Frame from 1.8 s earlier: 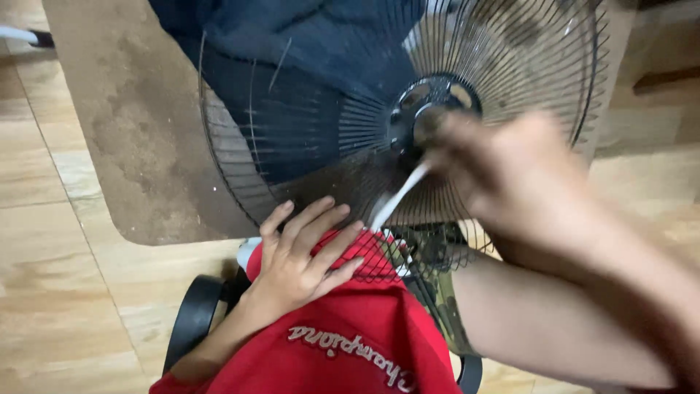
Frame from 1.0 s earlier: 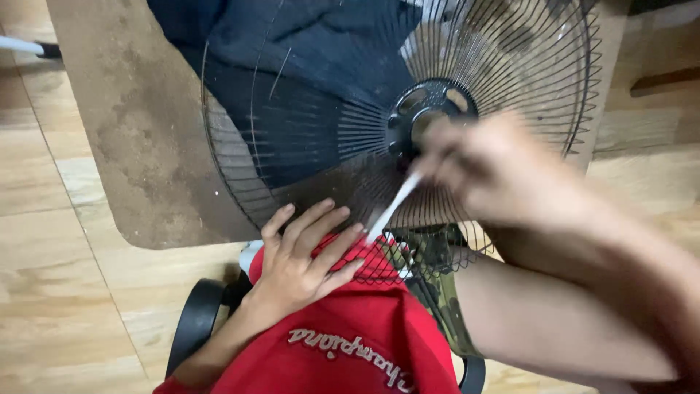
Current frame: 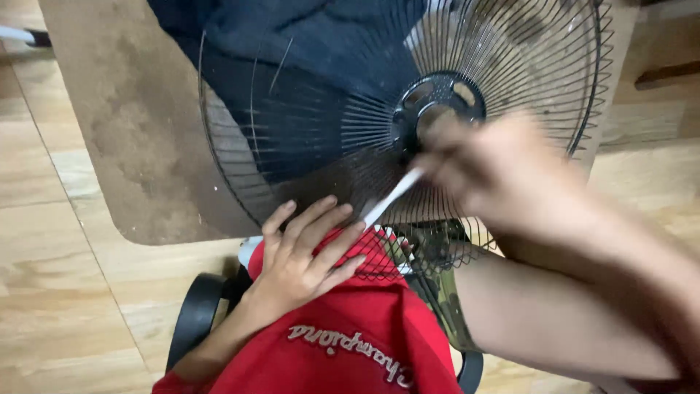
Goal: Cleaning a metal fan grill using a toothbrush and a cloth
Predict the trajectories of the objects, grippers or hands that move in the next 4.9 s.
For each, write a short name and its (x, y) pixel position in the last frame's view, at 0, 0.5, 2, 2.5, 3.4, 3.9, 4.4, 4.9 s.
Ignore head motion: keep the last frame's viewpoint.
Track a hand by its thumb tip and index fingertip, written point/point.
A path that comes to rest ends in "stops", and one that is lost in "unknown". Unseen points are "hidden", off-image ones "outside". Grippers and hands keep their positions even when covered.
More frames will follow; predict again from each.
white toothbrush: (410, 180) (377, 223) (460, 164) (421, 243) (463, 231) (467, 208) (418, 251) (418, 245)
right hand: (423, 176)/(431, 170) (399, 203)/(410, 194) (470, 172)/(471, 170) (436, 224)/(435, 217) (476, 216)/(490, 208) (475, 212)/(503, 209) (447, 253)/(442, 245) (444, 248)/(429, 226)

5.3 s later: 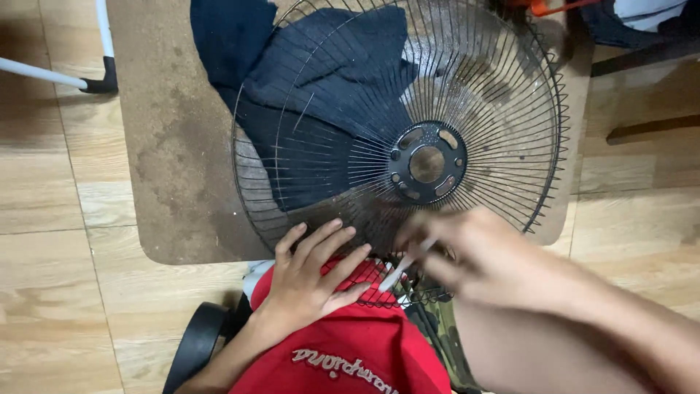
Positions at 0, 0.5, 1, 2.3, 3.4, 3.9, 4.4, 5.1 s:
white toothbrush: (411, 256) (393, 259) (389, 247) (406, 246) (412, 231) (503, 175) (513, 184) (588, 162)
right hand: (419, 250)/(403, 241) (407, 251)/(397, 251) (401, 238)/(393, 247) (424, 229)/(430, 224) (430, 219)/(425, 216) (501, 176)/(500, 173) (532, 166)/(536, 170) (603, 145)/(601, 156)

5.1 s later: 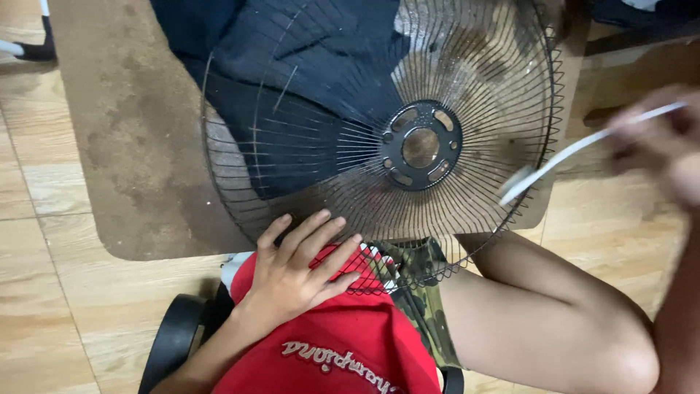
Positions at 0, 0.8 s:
white toothbrush: (580, 144) (572, 117)
right hand: (597, 127)/(594, 139) (575, 104)/(576, 133)

